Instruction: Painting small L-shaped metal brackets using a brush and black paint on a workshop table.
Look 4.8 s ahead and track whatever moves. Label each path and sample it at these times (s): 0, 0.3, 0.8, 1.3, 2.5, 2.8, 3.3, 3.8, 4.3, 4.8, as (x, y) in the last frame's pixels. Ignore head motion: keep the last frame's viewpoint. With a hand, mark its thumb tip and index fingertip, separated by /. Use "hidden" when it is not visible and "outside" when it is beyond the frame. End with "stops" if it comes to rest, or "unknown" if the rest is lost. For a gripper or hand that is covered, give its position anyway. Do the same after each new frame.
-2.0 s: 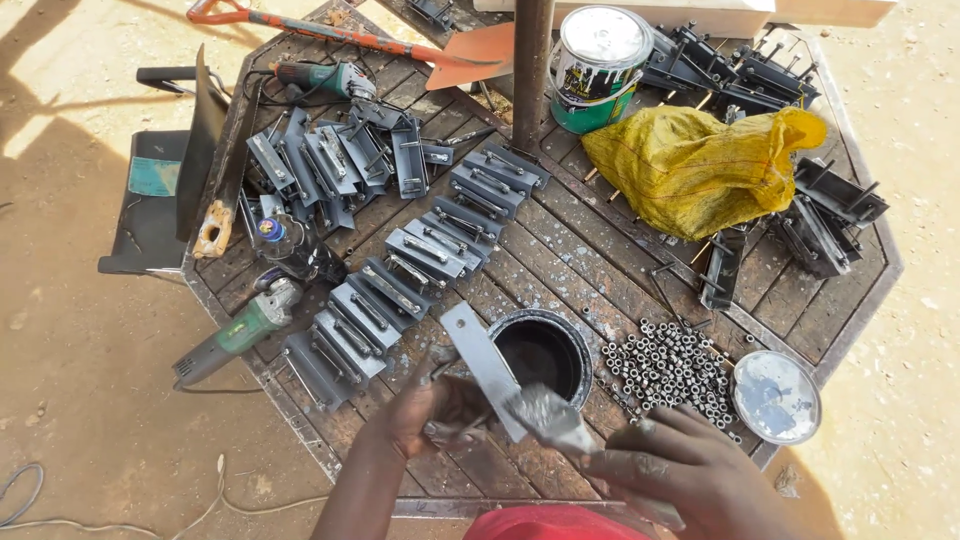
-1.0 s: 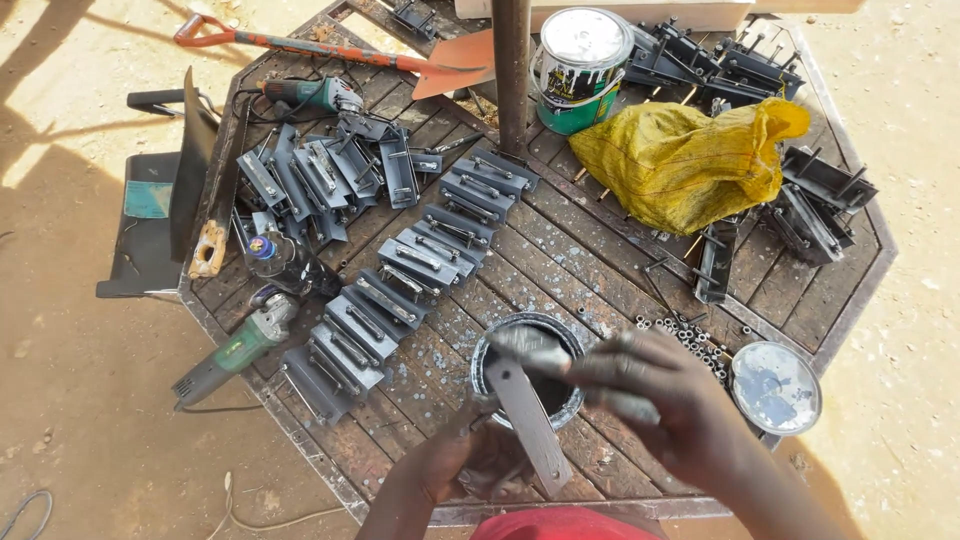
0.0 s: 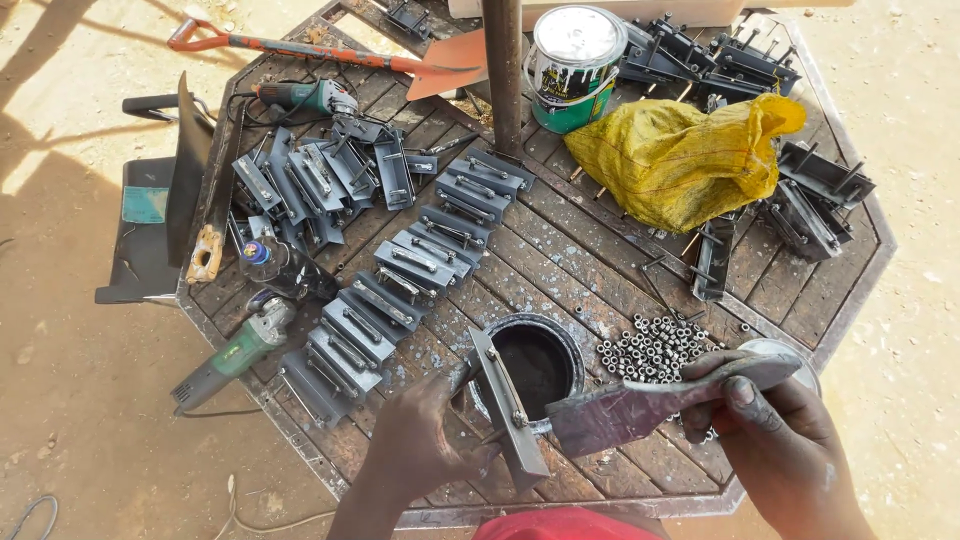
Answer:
paintbrush: (660, 402) (648, 412) (591, 351) (547, 349) stops
L-shaped metal bracket: (507, 408) (495, 395) (434, 396) (426, 392) (457, 340) (449, 362) (468, 402) (462, 421) (491, 421) (500, 422)
square metal U-bolt: (655, 288) (655, 288) (655, 288) (655, 288) (645, 283) (630, 303) (545, 338) (554, 358) (509, 393) (519, 404)
left hand: (496, 448)/(450, 377) (492, 444)/(441, 379) (448, 402)/(412, 439) (440, 396)/(409, 450) (462, 345)/(434, 399) (469, 380)/(400, 378) (482, 444)/(425, 425) (405, 412)/(473, 471) (426, 415)/(510, 473) (433, 411)/(515, 471)
right hand: (742, 392)/(706, 383) (710, 440)/(680, 428) (610, 384)/(603, 361) (561, 427)/(560, 376) (656, 301)/(656, 304) (638, 337)/(637, 333) (559, 353)/(537, 361) (568, 372)/(548, 375) (530, 409)/(520, 409) (545, 427)/(530, 425)

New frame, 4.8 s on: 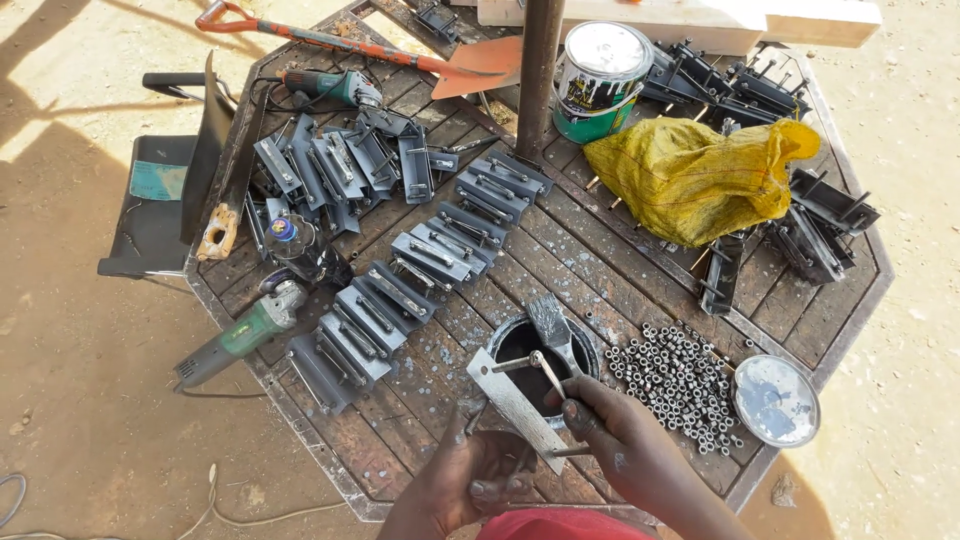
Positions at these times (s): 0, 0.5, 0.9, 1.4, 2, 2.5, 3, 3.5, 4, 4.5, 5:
L-shaped metal bracket: (518, 409) (528, 413) (527, 419) (519, 434) (500, 440) (491, 446) (477, 474) (413, 468) (351, 450) stops
square metal U-bolt: (555, 382) (532, 411) (529, 418) (514, 430) (489, 449) (457, 452) (430, 455) (408, 457) (343, 444) (350, 451) (350, 451)
left hand: (452, 395)/(530, 459) (473, 403)/(540, 455) (467, 412)/(536, 469) (456, 423)/(547, 480) (455, 444)/(479, 466) (508, 477)/(471, 431) (487, 493)/(465, 466) (419, 480)/(399, 486) (356, 443)/(330, 456) (431, 403)/(417, 407) (513, 385)/(469, 386)
right hand: (568, 413)/(551, 412) (552, 423)/(546, 413) (544, 445)/(543, 376) (527, 468)/(526, 417) (516, 472)/(512, 419) (502, 469)/(475, 411) (466, 492)/(448, 441) (480, 445)/(464, 389) (509, 429)/(500, 389) (550, 441)/(547, 401) (623, 410)/(622, 383)

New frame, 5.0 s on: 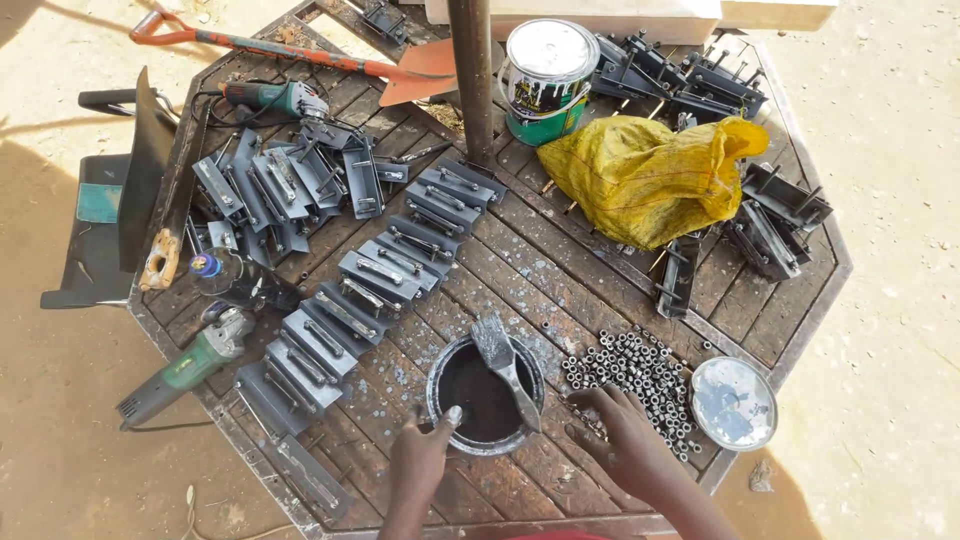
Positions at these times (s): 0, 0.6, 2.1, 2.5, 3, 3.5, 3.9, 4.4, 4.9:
L-shaped metal bracket: (678, 278) (681, 275) (658, 440) (615, 463) (649, 442) (632, 451) (672, 438) (632, 440) (436, 435)
square metal U-bolt: (667, 274) (672, 272) (669, 438) (621, 457) (654, 433) (638, 369) (638, 369) (638, 369) hidden
open can of black paint: (485, 393) (522, 390) stops
left hand: (457, 411)/(417, 411) (588, 458)/(587, 480) (647, 415)/(649, 423) (600, 440)/(612, 444) (635, 448)/(632, 437) (620, 441)/(627, 436) (664, 453)/(666, 448) (616, 476)/(622, 466) (426, 485)/(433, 463)
right hand: (567, 433)/(568, 402) (676, 296)/(725, 288) (671, 430)/(667, 432) (667, 402)/(655, 371) (653, 464)/(665, 457) (677, 414)/(669, 393) (675, 407)/(672, 392) (651, 414)/(651, 398) (554, 376)/(544, 338)

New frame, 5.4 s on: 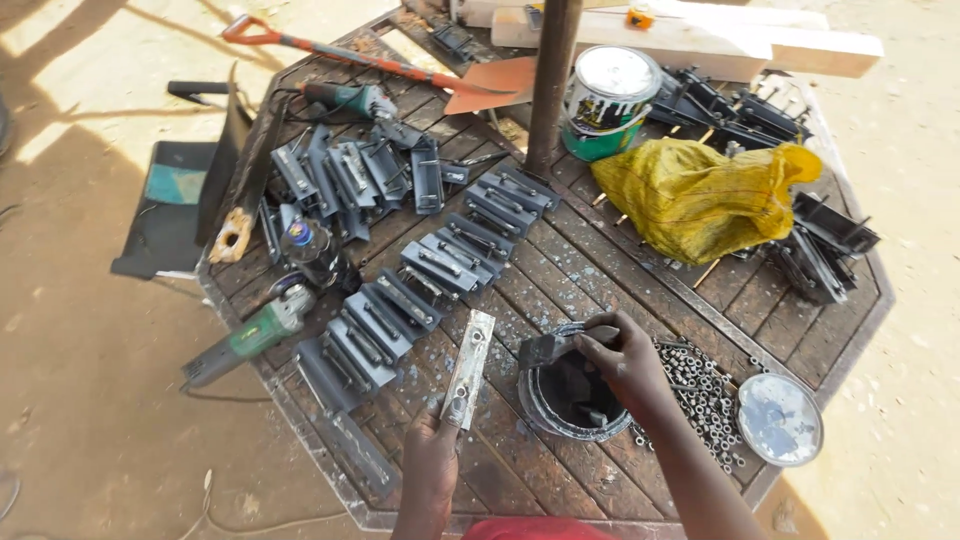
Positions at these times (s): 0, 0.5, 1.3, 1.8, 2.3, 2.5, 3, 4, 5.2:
paintbrush: (570, 343) (595, 374) (624, 378) (642, 380) (645, 375) (618, 374) (653, 362) (669, 363) (568, 417)
L-shaped metal bracket: (468, 370) (477, 366) (503, 362) (519, 371) (542, 390) (548, 400) (543, 399) (548, 399) (537, 379)
left hand: (459, 402)/(462, 398) (465, 397)/(468, 398) (478, 401)/(484, 409) (488, 406)/(490, 404) (499, 405)/(502, 430) (509, 405)/(522, 404) (501, 401)/(492, 392) (496, 409)/(484, 394) (503, 401)/(516, 416)
right hand: (576, 343)/(585, 333) (596, 383)/(592, 364) (642, 375)/(625, 367) (662, 375)/(653, 386) (666, 361)/(659, 369) (636, 364)/(631, 360) (669, 358)/(661, 355) (677, 367)/(673, 356) (581, 430)/(565, 419)

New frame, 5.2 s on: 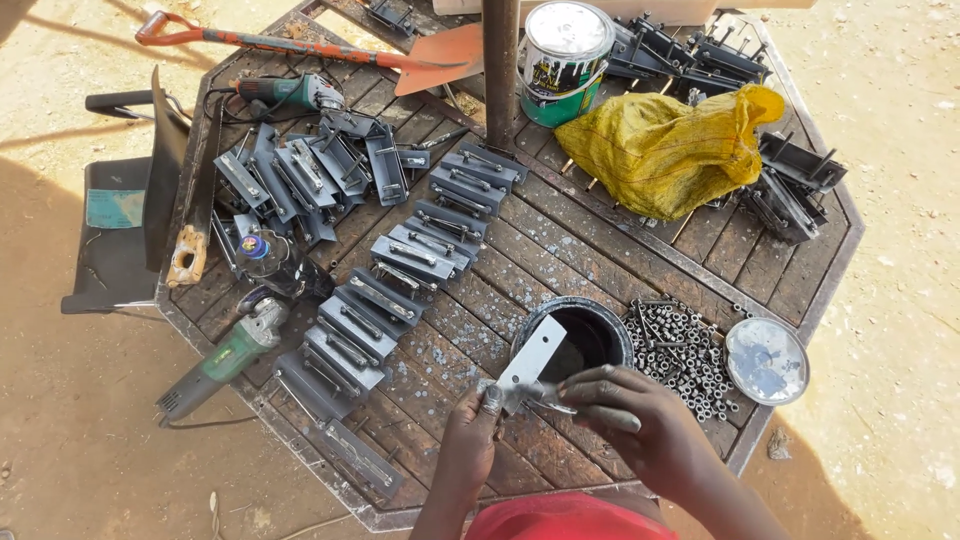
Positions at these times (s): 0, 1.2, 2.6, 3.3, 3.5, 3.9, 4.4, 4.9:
paintbrush: (562, 401) (579, 409) (624, 355) (617, 366) (595, 404) (600, 407) (655, 350) (640, 358)
L-shaped metal bracket: (528, 361) (526, 332) (526, 338) (534, 320) (512, 313) (514, 309) (542, 325) (555, 333)
left hand: (496, 389)/(512, 401) (486, 387)/(499, 395) (488, 409)/(498, 384) (493, 390)/(497, 377) (481, 385)/(483, 367) (480, 383)/(485, 372) (505, 388)/(515, 371) (514, 371)/(517, 376)
right hand: (578, 414)/(560, 404) (600, 429)/(589, 426) (637, 383)/(616, 361) (627, 395)/(594, 379) (615, 438)/(583, 429) (620, 431)/(588, 423) (657, 368)/(634, 348) (645, 382)/(626, 355)

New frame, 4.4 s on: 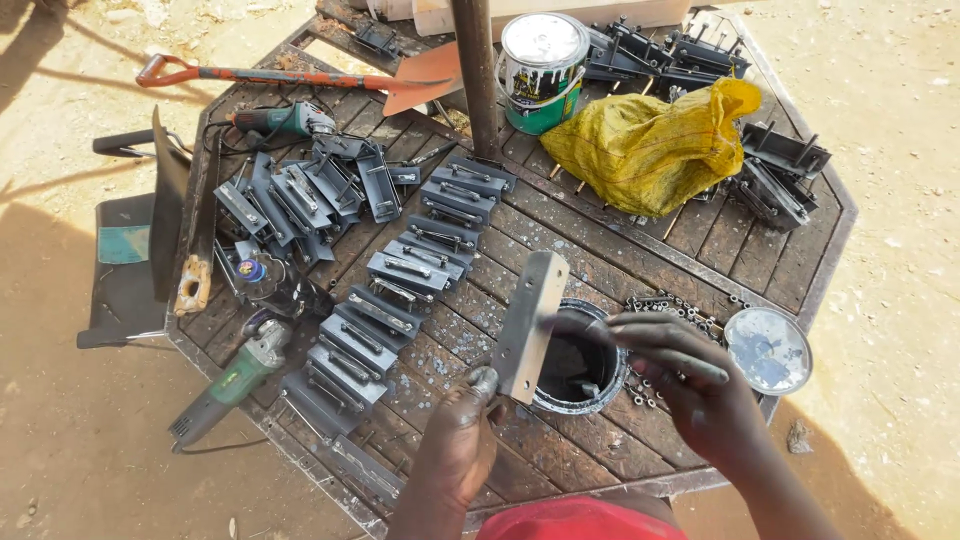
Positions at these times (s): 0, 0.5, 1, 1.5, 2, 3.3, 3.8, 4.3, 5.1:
paintbrush: (630, 342) (615, 350) (608, 351) (702, 294) (594, 375) (570, 381) (646, 366) (585, 349) (637, 320)
L-shaped metal bracket: (530, 327) (543, 334) (547, 348) (559, 363) (539, 387) (526, 356) (532, 368) (538, 373) (510, 348)
left hand: (497, 392)/(507, 374) (504, 374)/(509, 380) (498, 376)/(506, 394) (499, 392)/(509, 409) (501, 407)/(510, 395) (516, 378)/(525, 401) (485, 397)/(505, 410) (494, 393)/(514, 416) (467, 383)/(481, 380)
right hand: (633, 359)/(609, 342) (621, 374)/(601, 349) (628, 344)/(618, 330) (720, 291)/(721, 287) (589, 393)/(570, 368) (540, 385)/(539, 405) (671, 323)/(629, 349) (588, 365)/(582, 345) (631, 327)/(630, 316)

